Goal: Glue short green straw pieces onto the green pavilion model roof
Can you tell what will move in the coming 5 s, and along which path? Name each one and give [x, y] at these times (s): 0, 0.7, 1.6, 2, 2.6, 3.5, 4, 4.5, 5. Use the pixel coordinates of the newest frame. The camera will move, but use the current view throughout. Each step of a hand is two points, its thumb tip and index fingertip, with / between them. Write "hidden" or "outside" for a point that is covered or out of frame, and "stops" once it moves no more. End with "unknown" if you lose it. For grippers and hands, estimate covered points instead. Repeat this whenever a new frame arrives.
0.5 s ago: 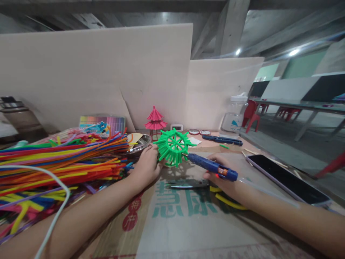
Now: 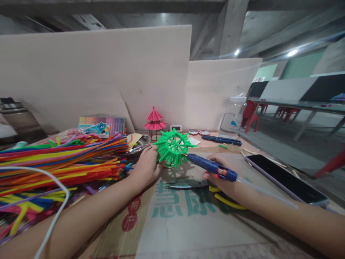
blue hot glue gun: [212, 166] [211, 167] [212, 167] [212, 167] [211, 166] [198, 133] stops
short green straw piece: hidden hidden hidden hidden hidden [217, 164] [217, 164] [214, 158] [213, 159]
left hand: [162, 161]/[161, 160] [163, 160]/[161, 159] [162, 161]/[161, 161] [163, 161]/[162, 160] [165, 160]/[163, 157] [165, 159]/[165, 153] stops
right hand: [202, 171]/[206, 169] [201, 173]/[203, 170] [202, 173]/[204, 169] [201, 174]/[203, 170] [201, 172]/[203, 169] [198, 138]/[200, 139] [216, 150]/[215, 152] [217, 157]/[216, 158] [224, 170]/[224, 174]

